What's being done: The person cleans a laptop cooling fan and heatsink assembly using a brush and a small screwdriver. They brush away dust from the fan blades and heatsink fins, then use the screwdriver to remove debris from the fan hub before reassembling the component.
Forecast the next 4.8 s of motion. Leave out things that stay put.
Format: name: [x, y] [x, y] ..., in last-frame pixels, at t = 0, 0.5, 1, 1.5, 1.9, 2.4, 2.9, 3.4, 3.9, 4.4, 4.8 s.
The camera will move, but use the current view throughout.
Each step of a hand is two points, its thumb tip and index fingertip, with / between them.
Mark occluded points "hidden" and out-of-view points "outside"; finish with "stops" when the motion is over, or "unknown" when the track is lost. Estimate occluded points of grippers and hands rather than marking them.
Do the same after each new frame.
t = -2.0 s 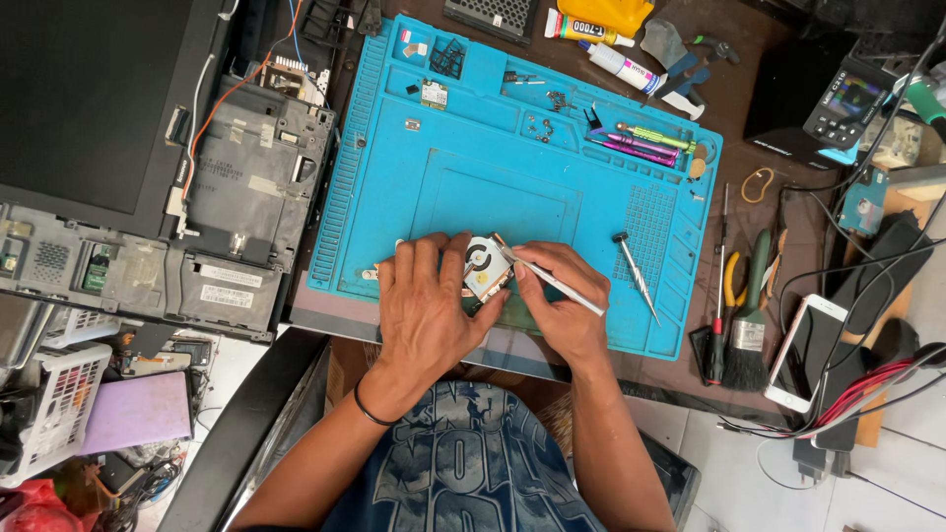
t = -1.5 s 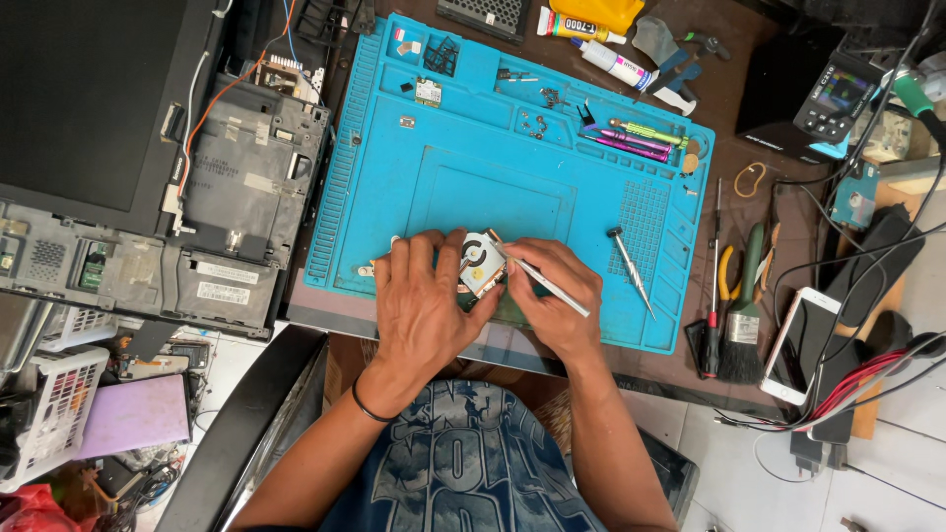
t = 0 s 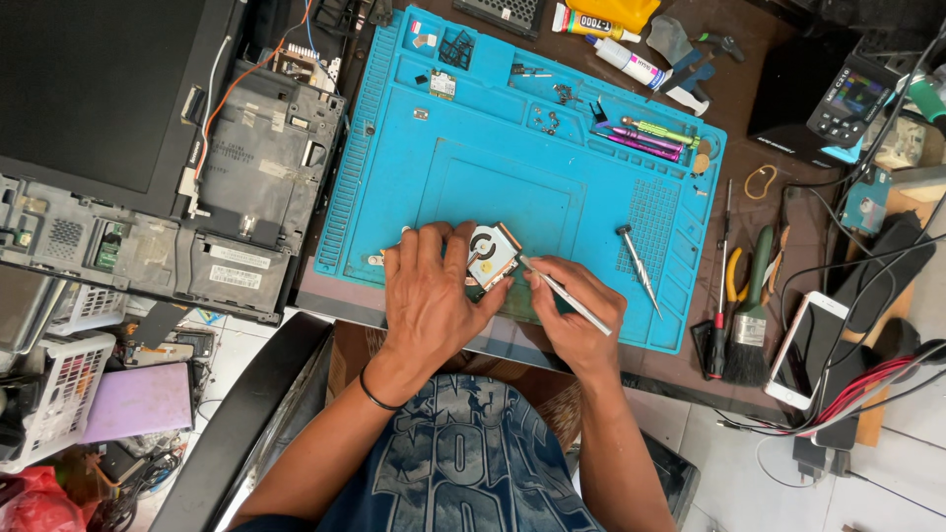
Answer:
copper heatsink with heat pipe: [498, 256] [496, 255] [498, 259] [498, 259] [494, 256] [496, 262] [499, 258] [498, 255] [489, 255] [484, 240] [486, 239]
laptop fan on silver plate: [488, 253] [485, 252] [487, 256] [487, 255] [483, 253] [485, 252] [487, 252] [484, 256] [462, 302] stops
silver craft knife: [568, 297] [574, 302] [578, 310] [575, 287] [544, 295] [534, 276] [540, 275] [538, 276] [538, 275] [587, 248] [591, 230]
left hand: [506, 281]/[469, 228] [505, 280]/[466, 228] [505, 283]/[471, 229] [511, 303]/[468, 225] [470, 295]/[470, 226] [472, 289]/[478, 225] [483, 283]/[478, 227] [478, 291]/[480, 228] [439, 309]/[436, 313] [455, 324]/[449, 311] [463, 326]/[459, 277]
right hand: [537, 274]/[531, 266] [543, 281]/[540, 275] [546, 285]/[542, 279] [551, 270]/[537, 259] [505, 300]/[523, 271] [485, 301]/[516, 258] [492, 297]/[524, 255] [493, 295]/[523, 255] [494, 297]/[523, 251] [535, 284]/[579, 213] [584, 272]/[572, 248]

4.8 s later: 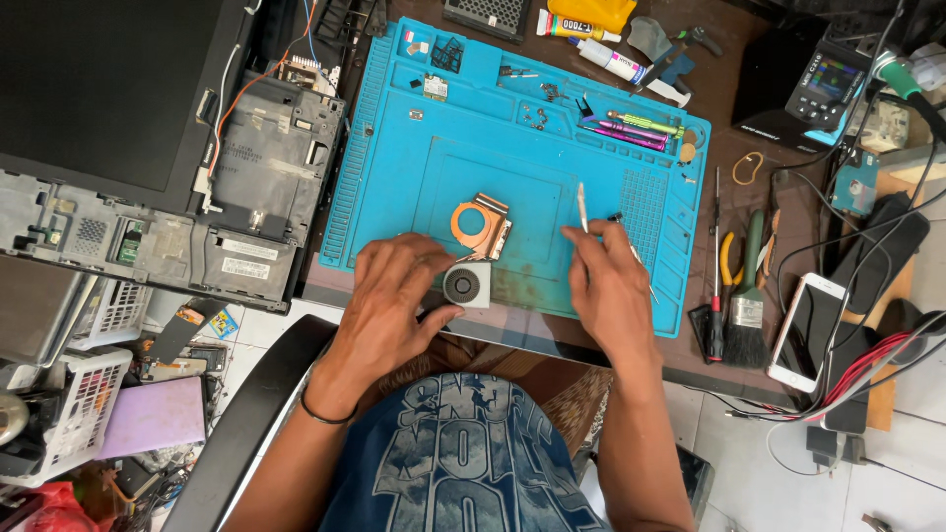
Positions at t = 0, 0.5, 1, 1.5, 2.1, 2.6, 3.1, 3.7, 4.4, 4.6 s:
copper heatsink with heat pipe: [480, 226] [476, 226] [468, 193] [471, 183] [464, 181] [474, 197] stops
laptop fan on silver plate: [466, 285] [468, 284] [488, 254] [486, 241] [475, 238] [482, 255] stops
silver craft knife: [584, 220] [572, 232] [577, 240] stops
small brown toothbrush: [769, 245] [769, 245] [767, 249] [765, 252] [778, 231] [760, 305] [528, 285] [517, 279] [516, 286] [517, 289]
left hand: [462, 309]/[456, 260] [460, 308]/[454, 266] [486, 278]/[471, 237] [479, 268]/[472, 227] [471, 263]/[462, 222] [479, 279]/[467, 238] [483, 277]/[478, 258] [482, 267]/[473, 256] [486, 271]/[471, 259] [484, 274]/[468, 258]
right hand: [577, 257]/[565, 234] [567, 269]/[557, 252] [780, 306]/[795, 287] [784, 252]/[784, 248] [775, 257]/[779, 258] [730, 297]/[736, 294] [548, 321]/[540, 285] [536, 305]/[515, 272] [534, 321]/[521, 286] [534, 322]/[529, 288]

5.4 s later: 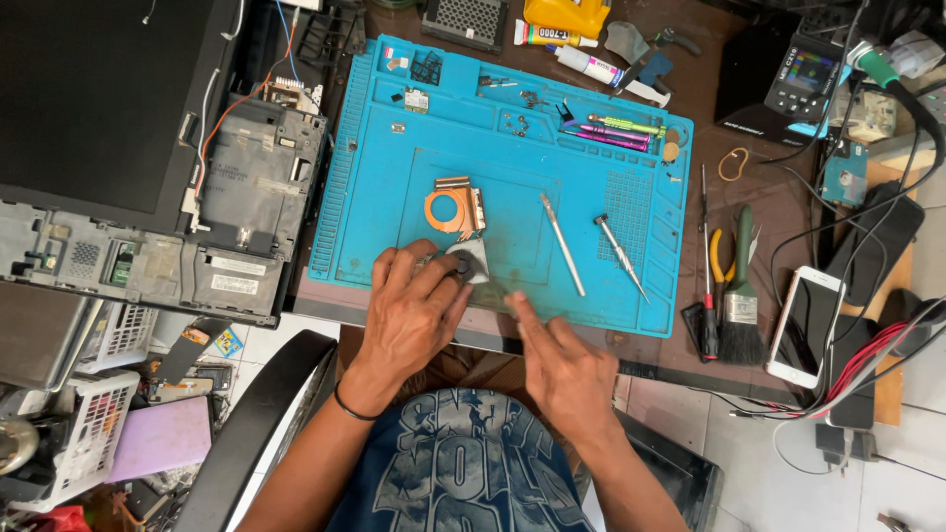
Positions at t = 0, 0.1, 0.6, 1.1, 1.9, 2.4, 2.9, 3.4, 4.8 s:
left hand: [471, 280]/[457, 289] [469, 280]/[457, 290] [467, 279]/[458, 282] [470, 279]/[461, 275] [466, 283]/[461, 285] [467, 286]/[462, 286] [466, 288]/[467, 283] [468, 290]/[470, 286] [461, 282]/[459, 266]
right hand: [527, 329]/[510, 295] [528, 324]/[514, 293] [524, 322]/[503, 288] [522, 319]/[502, 288] [520, 325]/[512, 288] [521, 324]/[512, 289] [524, 325]/[515, 286] [529, 323]/[522, 288] [546, 322]/[509, 301]

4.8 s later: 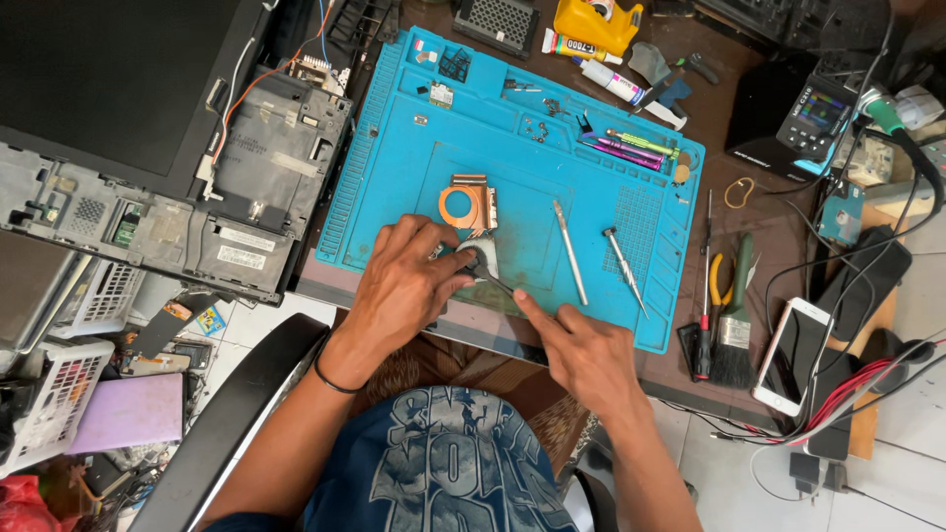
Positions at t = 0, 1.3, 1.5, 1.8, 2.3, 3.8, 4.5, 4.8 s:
left hand: [472, 278]/[470, 262] [470, 285]/[458, 267] [471, 282]/[457, 270] [467, 283]/[456, 273] [462, 279]/[450, 279] [453, 275]/[464, 266] stops

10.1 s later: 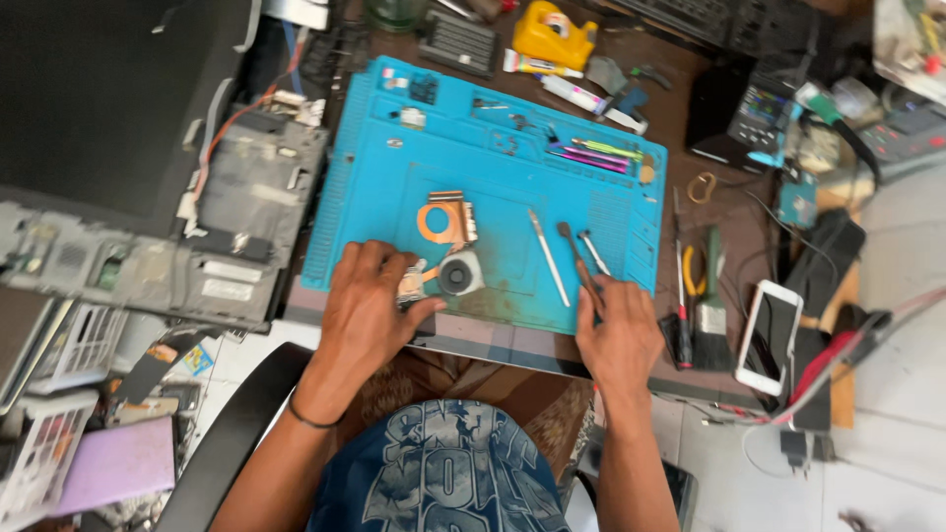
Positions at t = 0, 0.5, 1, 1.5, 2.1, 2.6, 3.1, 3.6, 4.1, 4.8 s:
copper heatsink with heat pipe: [446, 220] [445, 210] [463, 197] [433, 197] [424, 191] [437, 196] [423, 195] [408, 187] [389, 167] [402, 164]
laptop fan on silver plate: [458, 275] [451, 265] [443, 235] [452, 257] [444, 251] [448, 252] [432, 251] [423, 247] [423, 223] [428, 226]
small brown toothbrush: [581, 269] [623, 279] stops
green-handled paintbrush: [712, 300] [712, 300] [712, 300] [708, 295] [714, 301] [586, 287] [482, 247] [534, 213] [549, 217] [529, 209]
left hand: [434, 308]/[414, 262] [423, 285]/[416, 253] [408, 245]/[411, 243] [417, 251]/[409, 250] [427, 263]/[395, 243] [436, 267]/[407, 247] [420, 271]/[397, 252] [417, 257]/[384, 244] [410, 239]/[371, 228] [420, 241]/[382, 225]
right hand: [580, 290]/[595, 285] [619, 281]/[625, 275] [697, 300]/[713, 291] [710, 303]/[726, 295] [691, 308]/[727, 292] [564, 292]/[571, 277] [479, 256]/[469, 238] [511, 226]/[524, 193] [537, 224]/[555, 201] [515, 219]/[529, 192]

